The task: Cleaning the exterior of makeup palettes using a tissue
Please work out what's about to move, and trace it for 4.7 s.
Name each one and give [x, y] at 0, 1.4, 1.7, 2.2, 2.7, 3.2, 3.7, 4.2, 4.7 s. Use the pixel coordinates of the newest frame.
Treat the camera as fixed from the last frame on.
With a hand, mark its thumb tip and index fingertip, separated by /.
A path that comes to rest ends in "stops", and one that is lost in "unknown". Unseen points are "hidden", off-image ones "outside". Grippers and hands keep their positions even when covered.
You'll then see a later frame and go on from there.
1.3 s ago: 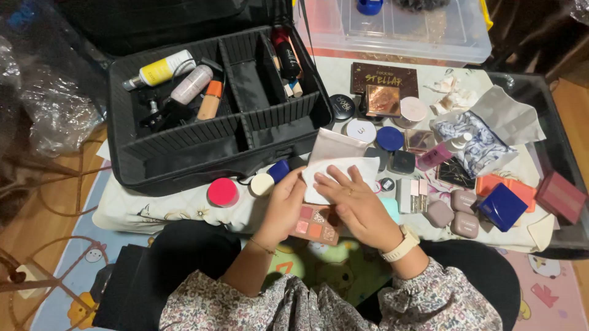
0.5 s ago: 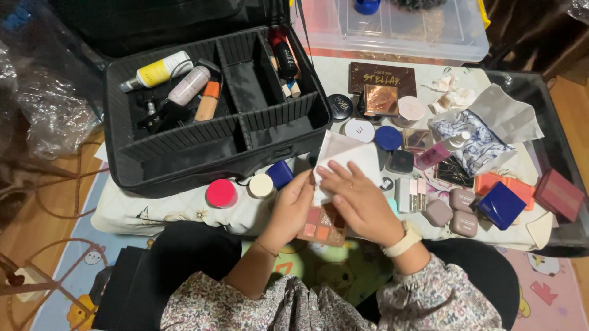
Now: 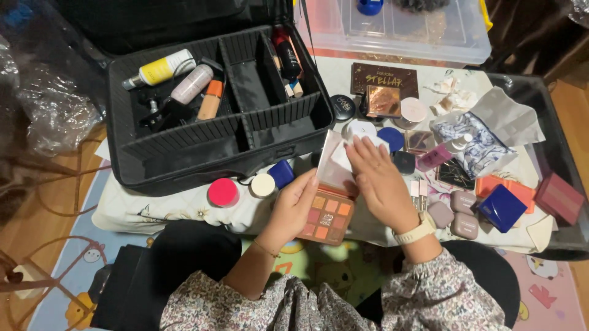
white tissue: [357, 154] [351, 162] [347, 162] [349, 164] [356, 165] [343, 177] [343, 180] [328, 191] [331, 192]
left hand: [312, 184]/[324, 171] [309, 184]/[319, 170] [316, 192]/[328, 183] [317, 192]/[330, 184] [321, 193]/[333, 184] [305, 175]/[312, 163] [299, 171]/[326, 180] [313, 181]/[334, 190] [303, 175]/[323, 189]
right hand: [361, 177]/[346, 146] [369, 178]/[347, 158] [347, 186]/[332, 161] [351, 184]/[335, 161] [363, 182]/[343, 160] [349, 194]/[349, 173] [356, 187]/[352, 179] [337, 193]/[329, 194] [344, 193]/[332, 191]

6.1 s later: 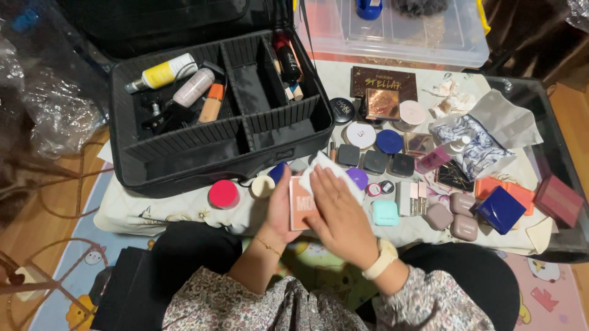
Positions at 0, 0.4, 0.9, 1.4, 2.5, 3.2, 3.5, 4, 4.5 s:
peach Mocha eyeshadow palette: [306, 203] [302, 201] [333, 171] [290, 181] [303, 197] [306, 210] [303, 208] [298, 186] [300, 194]
white tissue: [331, 177] [326, 178] [340, 228] [329, 233] [321, 182] [328, 185] [327, 197] [317, 205] [325, 184]
left hand: [285, 170]/[313, 172] [284, 169]/[313, 166] [288, 173]/[309, 150] [233, 169]/[289, 147] [274, 172]/[318, 167] [286, 175]/[320, 184] [290, 177]/[315, 180] [272, 168]/[311, 163] [277, 170]/[313, 164]
right hand: [306, 214]/[312, 174] [304, 221]/[309, 179] [346, 196]/[338, 197] [325, 212]/[322, 215] [326, 211]/[315, 179] [320, 217]/[307, 186] [306, 228]/[297, 197] [312, 239]/[296, 208] [326, 215]/[315, 182]

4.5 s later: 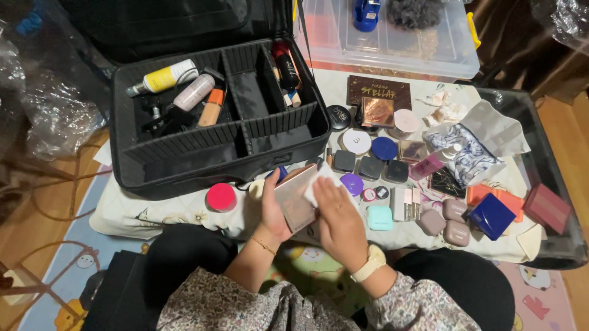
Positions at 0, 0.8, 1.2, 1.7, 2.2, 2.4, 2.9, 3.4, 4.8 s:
peach Mocha eyeshadow palette: [298, 197] [294, 194] [294, 190] [306, 193] [321, 200] [314, 203] [306, 209] [300, 211] [298, 193]
white tissue: [324, 187] [321, 203] [309, 209] [311, 212] [308, 214] [305, 227] [347, 219] [317, 188] [307, 213]
left hand: [276, 173]/[311, 167] [271, 175]/[309, 167] [263, 171]/[307, 164] [268, 170]/[316, 177] [285, 176]/[331, 185] [279, 174]/[326, 180] [276, 171]/[323, 178] [290, 181]/[309, 175] [271, 169]/[309, 170]
right hand: [324, 217]/[314, 184] [316, 233]/[309, 205] [309, 248]/[295, 215] [299, 246]/[283, 216] [301, 248]/[285, 216] [299, 261]/[280, 232] [370, 212]/[360, 193] [295, 224]/[293, 185] [280, 260]/[283, 217]

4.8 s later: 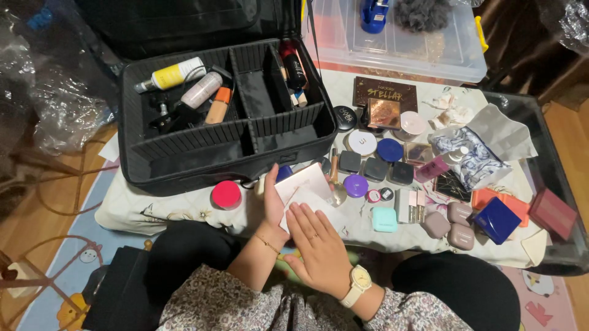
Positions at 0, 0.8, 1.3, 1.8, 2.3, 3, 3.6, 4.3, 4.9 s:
peach Mocha eyeshadow palette: [303, 188] [291, 185] [303, 198] [299, 194] [302, 211] [322, 192] [303, 186] [304, 204] [299, 197]
white tissue: [312, 209] [318, 194] [316, 188] [324, 190] [331, 187] [329, 203] [306, 208] [330, 183] [320, 195]
left hand: [277, 165]/[314, 167] [258, 162]/[303, 153] [280, 169]/[315, 170] [277, 169]/[312, 170] [293, 175]/[320, 183] [290, 177]/[317, 181] [269, 164]/[301, 166] [285, 172]/[318, 174] [285, 177]/[320, 180]
right hand: [283, 255]/[288, 212] [299, 239]/[306, 197] [311, 213]/[317, 176] [308, 232]/[312, 194] [293, 228]/[303, 185] [284, 246]/[292, 202] [277, 262]/[284, 216] [305, 214]/[318, 177] [293, 237]/[303, 196]

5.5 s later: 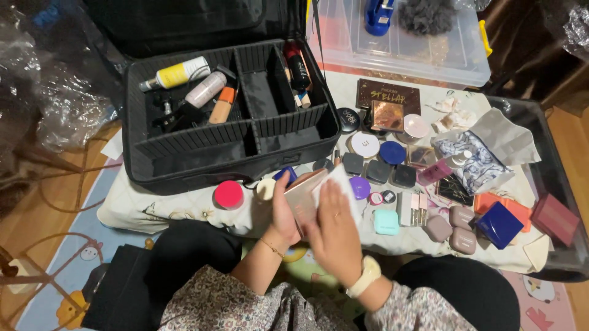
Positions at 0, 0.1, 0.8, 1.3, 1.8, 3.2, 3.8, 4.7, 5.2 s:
peach Mocha eyeshadow palette: [306, 200] [320, 193] [308, 211] [307, 203] [306, 198] [302, 189] [295, 192] [304, 209] [303, 213]
white tissue: [337, 188] [320, 200] [334, 192] [329, 184] [329, 196] [308, 210] [328, 185] [328, 185] [330, 196]
left hand: [285, 175]/[320, 173] [287, 175]/[318, 186] [298, 179]/[326, 183] [287, 173]/[323, 178] [283, 175]/[315, 178] [274, 165]/[318, 169] [269, 165]/[313, 166] [287, 172]/[317, 180] [298, 177]/[317, 185]
right hand: [306, 226]/[319, 187] [286, 249]/[295, 207] [298, 227]/[308, 188] [311, 218]/[321, 181] [308, 237]/[314, 198] [286, 259]/[287, 217] [309, 225]/[315, 187] [315, 216]/[320, 181] [291, 231]/[300, 193]

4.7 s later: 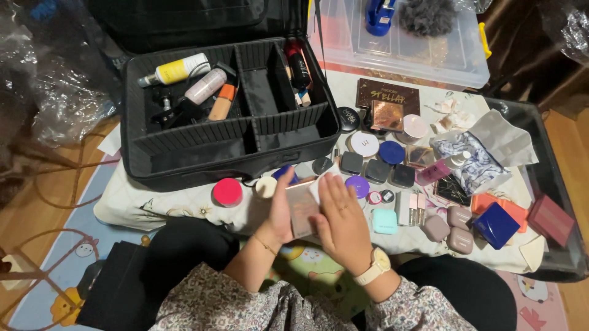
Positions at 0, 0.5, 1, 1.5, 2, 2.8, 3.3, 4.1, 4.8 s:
peach Mocha eyeshadow palette: [305, 208] [304, 212] [304, 210] [303, 189] [294, 187] [304, 192] [331, 177] [321, 189] [312, 199]
white tissue: [329, 184] [331, 196] [327, 200] [312, 208] [325, 194] [345, 216] [348, 223] [325, 204] [360, 199]
left hand: [288, 171]/[318, 180] [299, 177]/[318, 184] [296, 176]/[319, 184] [277, 170]/[313, 172] [265, 166]/[305, 160] [268, 159]/[316, 158] [306, 179]/[292, 161] [283, 174]/[320, 159] [275, 166]/[314, 152]
right hand: [316, 215]/[321, 180] [292, 230]/[301, 192] [291, 238]/[298, 197] [289, 256]/[295, 214] [307, 232]/[314, 195] [351, 193]/[345, 185] [353, 199]/[352, 186] [298, 244]/[296, 207] [370, 185]/[366, 173]

